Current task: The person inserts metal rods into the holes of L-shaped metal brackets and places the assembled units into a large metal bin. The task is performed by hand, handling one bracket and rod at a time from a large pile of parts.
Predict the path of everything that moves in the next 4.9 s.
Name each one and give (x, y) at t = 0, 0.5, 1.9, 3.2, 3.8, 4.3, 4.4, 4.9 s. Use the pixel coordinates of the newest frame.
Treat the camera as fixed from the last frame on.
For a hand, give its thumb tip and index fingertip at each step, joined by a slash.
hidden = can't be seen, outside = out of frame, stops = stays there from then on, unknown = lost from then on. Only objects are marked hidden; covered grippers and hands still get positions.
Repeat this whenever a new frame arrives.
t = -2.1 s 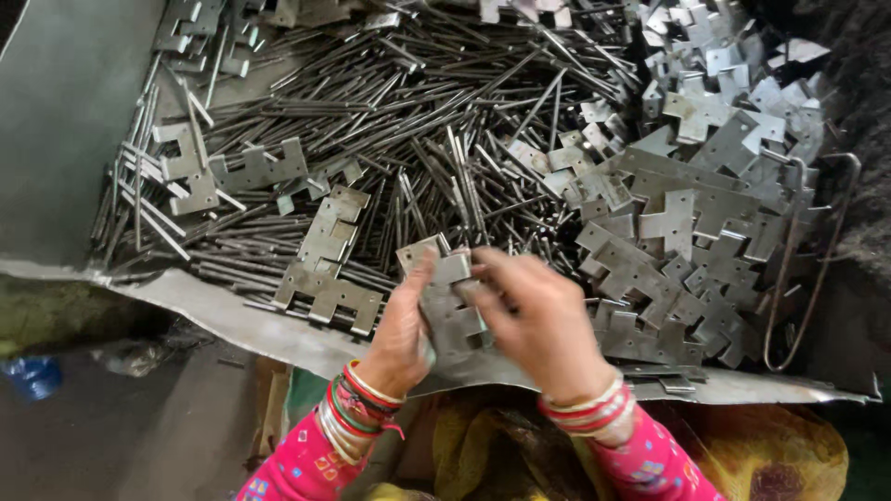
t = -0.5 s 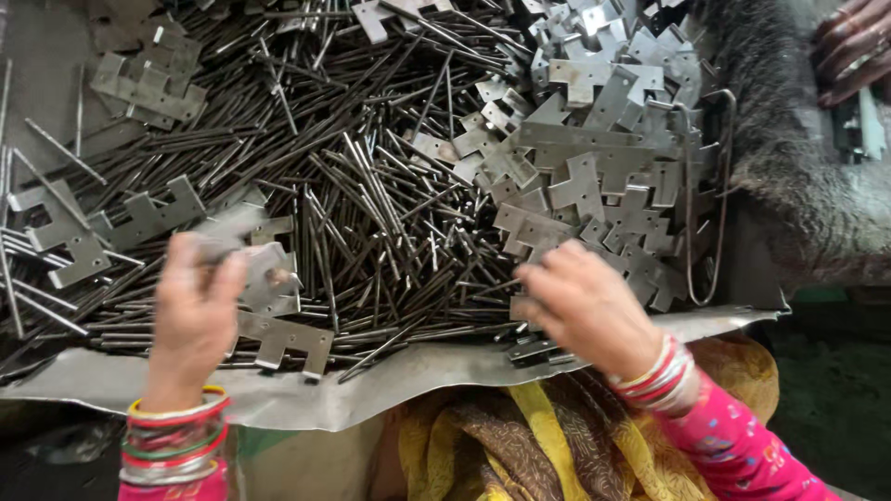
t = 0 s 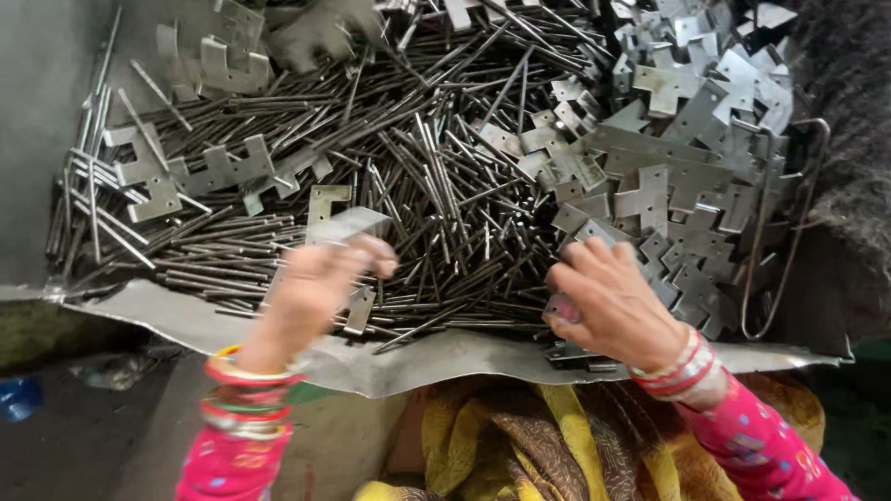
notched steel hinge plate: (345, 228) (417, 289) (492, 305) hidden hidden hidden hidden hidden
notched steel hinge plate: (590, 244) (542, 266) (500, 294) hidden hidden hidden hidden hidden
notched steel hinge plate: (354, 309) (354, 309) (338, 285) (410, 297) (300, 256) (386, 305) (401, 306) (469, 307)
notched steel hinge plate: hidden hidden (575, 283) (561, 278) (548, 299) (406, 301) (412, 295) (479, 300)
left hand: (358, 260)/(373, 262) (405, 302)/(401, 287) (318, 294)/(320, 257) (400, 317)/(388, 307) (330, 233)/(344, 233) (371, 260)/(415, 250) (386, 266)/(425, 256) (344, 260)/(311, 238)
right hand: (553, 322)/(560, 287) (580, 271)/(580, 253) (520, 308)/(514, 278) (553, 302)/(580, 276) (576, 298)/(564, 275) (431, 348)/(437, 285) (441, 328)/(445, 277) (493, 322)/(490, 292)

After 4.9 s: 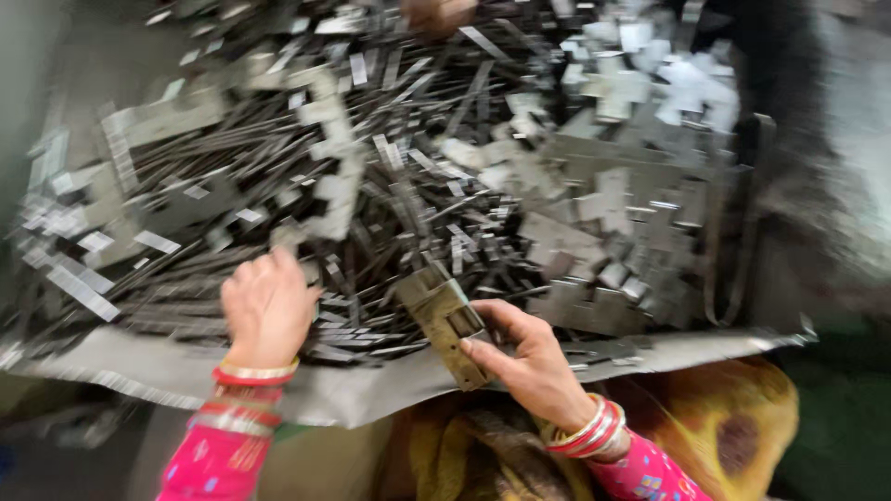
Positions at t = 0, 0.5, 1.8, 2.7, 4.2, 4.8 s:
notched steel hinge plate: (445, 326) outside hidden hidden hidden hidden
notched steel hinge plate: (454, 319) outside hidden hidden hidden hidden
notched steel hinge plate: (290, 241) (289, 258) (335, 281) (345, 306) outside hidden
notched steel hinge plate: (561, 244) (561, 244) (570, 265) (373, 280) outside hidden
notched steel hinge plate: (337, 195) (337, 195) (337, 195) (337, 195) (194, 241) (251, 226)
notched steel hinge plate: hidden hidden hidden (550, 226) (550, 226) (528, 219)
left hand: (317, 288)/(281, 269) (252, 289)/(240, 275) (337, 297)/(318, 292) (321, 271)/(366, 253) (220, 304)/(236, 239) (277, 254)/(256, 241)
right hand: (469, 339)/(465, 309) outside (583, 279)/(588, 249) (391, 329)/(390, 298) (879, 146)/outside (524, 254)/(549, 233)

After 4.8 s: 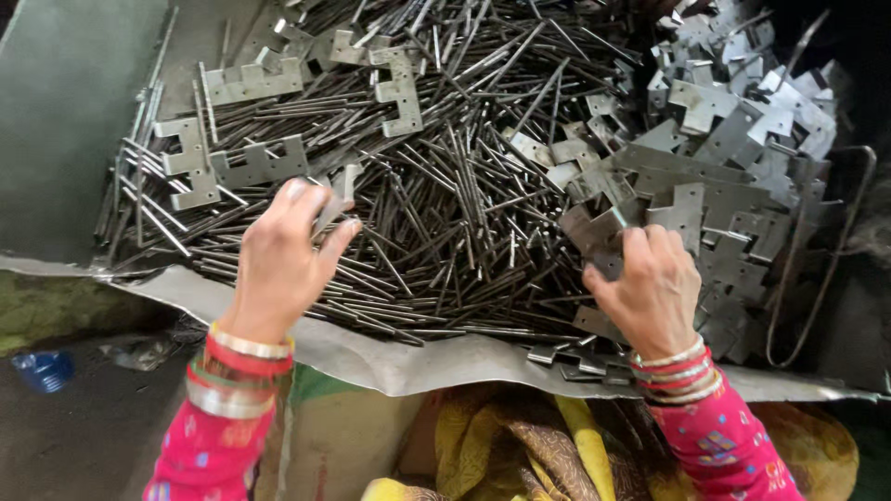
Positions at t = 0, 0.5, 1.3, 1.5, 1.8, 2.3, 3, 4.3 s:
notched steel hinge plate: (334, 198) (394, 261) (427, 287) (426, 290) (504, 282) outside outside hidden
notched steel hinge plate: (596, 232) (599, 229) (442, 286) (443, 290) (515, 278) outside outside hidden
bent wire rake: (819, 253) (819, 253) (819, 253) (819, 253) (819, 253) (819, 253) (819, 253) (330, 62)
left hand: (355, 227)/(338, 212) (371, 261)/(373, 257) (406, 245)/(456, 242) (418, 257)/(455, 241) (446, 280)/(465, 259) (429, 298)/(424, 273) (444, 298)/(439, 281) (269, 218)/(249, 219)
right hand: (590, 266)/(621, 249) (593, 257)/(613, 243) (470, 300)/(476, 278) (480, 312)/(485, 281) (545, 304)/(539, 283) outside (772, 322)/(853, 281) (373, 86)/(353, 39)

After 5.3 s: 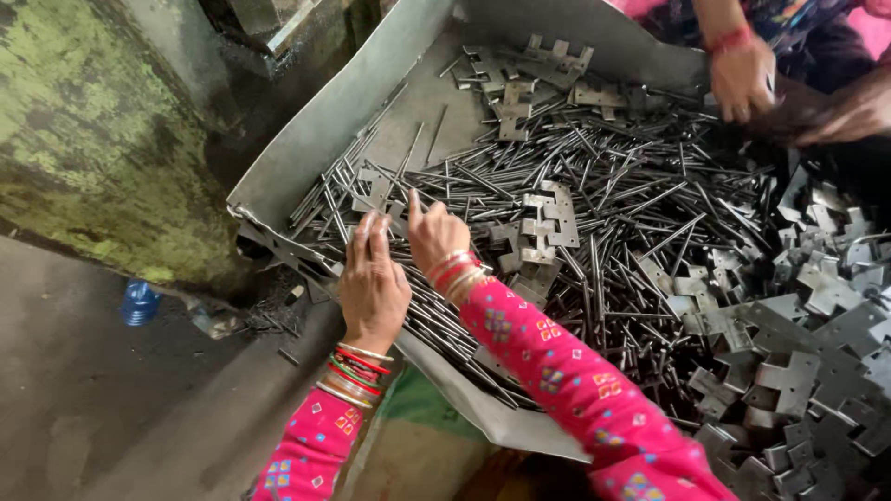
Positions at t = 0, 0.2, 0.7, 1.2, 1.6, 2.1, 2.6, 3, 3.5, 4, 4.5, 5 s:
bent wire rake: (400, 188) (432, 234) (565, 370) (504, 242) (618, 324) (639, 410) outside outside stops
notched steel hinge plate: (373, 195) (397, 220) hidden hidden hidden (491, 262) (506, 272) (532, 274) (429, 243) (464, 237) (527, 325) (572, 355)
notched steel hinge plate: hidden hidden hidden hidden hidden hidden hidden (764, 363) (752, 362) (674, 377) (594, 330) (587, 354)
notched steel hinge plate: (442, 164) (442, 164) (442, 164) (442, 164) (442, 164) (442, 164) (442, 164) (442, 164) (442, 164) (442, 164) (461, 234) (481, 305)
left hand: (390, 257)/(384, 218) (384, 258)/(377, 214) (391, 258)/(386, 222) (390, 262)/(389, 242) (400, 265)/(396, 254) (439, 294)/(428, 270) (487, 285)/(478, 267) (513, 283)/(504, 272) (422, 233)/(432, 235) (481, 253)/(477, 254) (503, 282)/(543, 302) (561, 319)/(578, 323)
right hand: (429, 228)/(420, 189) (479, 273)/(462, 232) (664, 414)/(612, 353) (565, 273)/(549, 235) (704, 390)/(672, 322) outside/(711, 444) outside (673, 367)/(706, 351) (745, 392)/(764, 381) (679, 417)/(688, 410) (574, 374)/(584, 361) (584, 389)/(580, 364)

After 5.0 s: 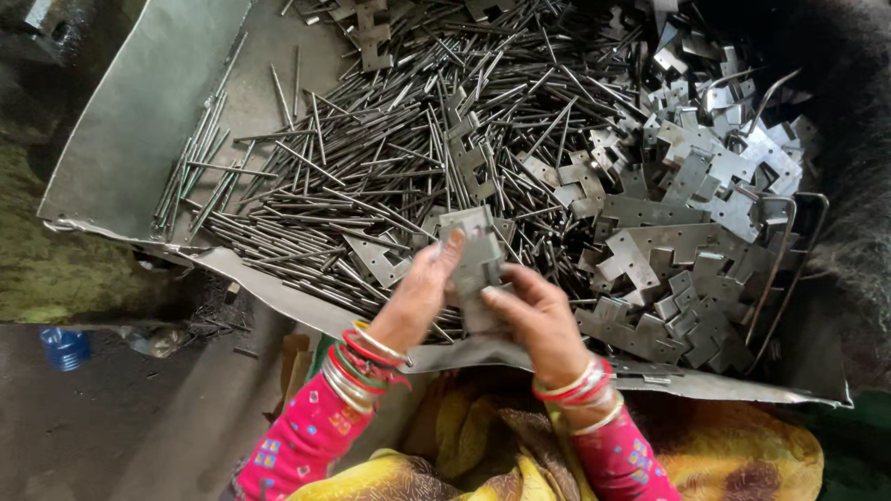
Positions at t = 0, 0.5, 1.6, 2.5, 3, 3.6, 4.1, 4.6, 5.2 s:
notched steel hinge plate: (471, 267) (743, 225) outside hidden hidden hidden hidden hidden hidden
notched steel hinge plate: (482, 262) (756, 223) outside hidden hidden hidden hidden hidden hidden
notched steel hinge plate: (464, 302) (473, 301) (359, 257) (479, 231) (459, 280) (519, 284) outside outside hidden
notched steel hinge plate: hidden hidden (639, 265) (615, 289) (530, 243) (532, 277) outside outside hidden
notched steel hinge plate: (485, 272) (485, 272) (485, 272) (485, 272) hidden hidden (485, 275) (434, 263) (477, 271)
left hand: (453, 235)/(477, 232) (453, 309)/(462, 286) (340, 274)/(364, 240) (492, 219)/(496, 216) (435, 239)/(470, 246) (467, 254)/(481, 251) (481, 307)/(472, 249) (416, 232)/(447, 212) (466, 287)/(455, 278)
right hand: (498, 294)/(492, 271) (763, 259)/(767, 248) (625, 283)/(651, 263) (630, 304)/(613, 289) (527, 295)/(532, 254) (550, 299)/(539, 282) outside (668, 266)/(687, 254) (678, 243)/(691, 226)

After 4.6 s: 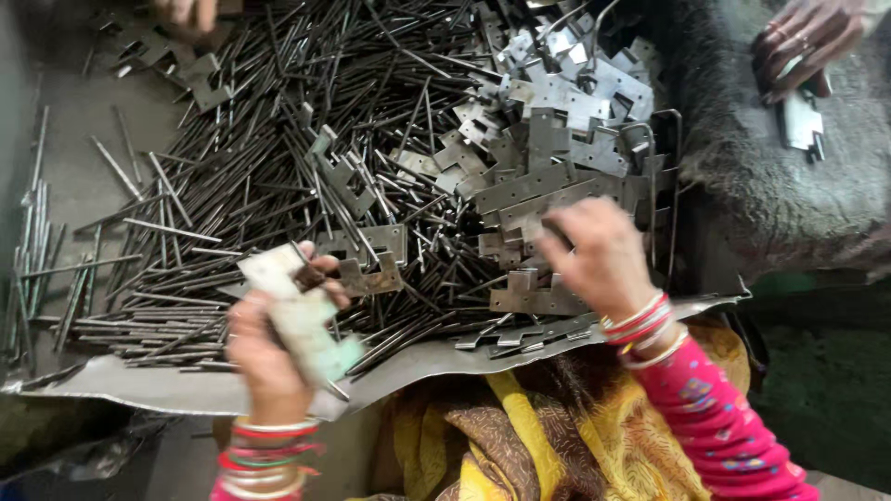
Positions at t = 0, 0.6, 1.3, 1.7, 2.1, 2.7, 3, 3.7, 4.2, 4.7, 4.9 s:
notched steel hinge plate: (299, 313) (361, 296) (308, 305) (328, 330) (361, 328) (442, 293) (630, 169) (759, 103) (759, 103) hidden hidden
notched steel hinge plate: (546, 225) (549, 218) (497, 236) (375, 273) (370, 317) (452, 287) (644, 166) (770, 103) (770, 103) hidden hidden
notched steel hinge plate: (258, 298) (258, 298) (258, 298) (258, 298) (258, 298) (375, 277) (273, 292) (194, 285) (307, 274) (324, 275) (324, 302)
notched steel hinge plate: hidden hidden hidden hidden hidden hidden hidden (576, 188) (492, 214) (481, 241) (438, 255)
left hand: (267, 288)/(304, 249) (360, 313)/(347, 309) (329, 314)/(341, 307) (315, 300)/(352, 279) (338, 292)/(380, 275) (375, 285)/(364, 270) (217, 284)/(215, 254) (224, 362)/(199, 258) (314, 291)/(310, 283) (325, 284)/(334, 280) (305, 281)/(329, 267)
right hand: (548, 227)/(561, 211) (543, 207)/(548, 187) (529, 258)/(534, 249) (421, 314)/(420, 300) (401, 338)/(399, 311) (464, 300)/(460, 286) (660, 207)/(658, 214) (604, 176)/(612, 167) (488, 216)/(495, 198) (503, 257)/(508, 224) (453, 275)/(453, 250)

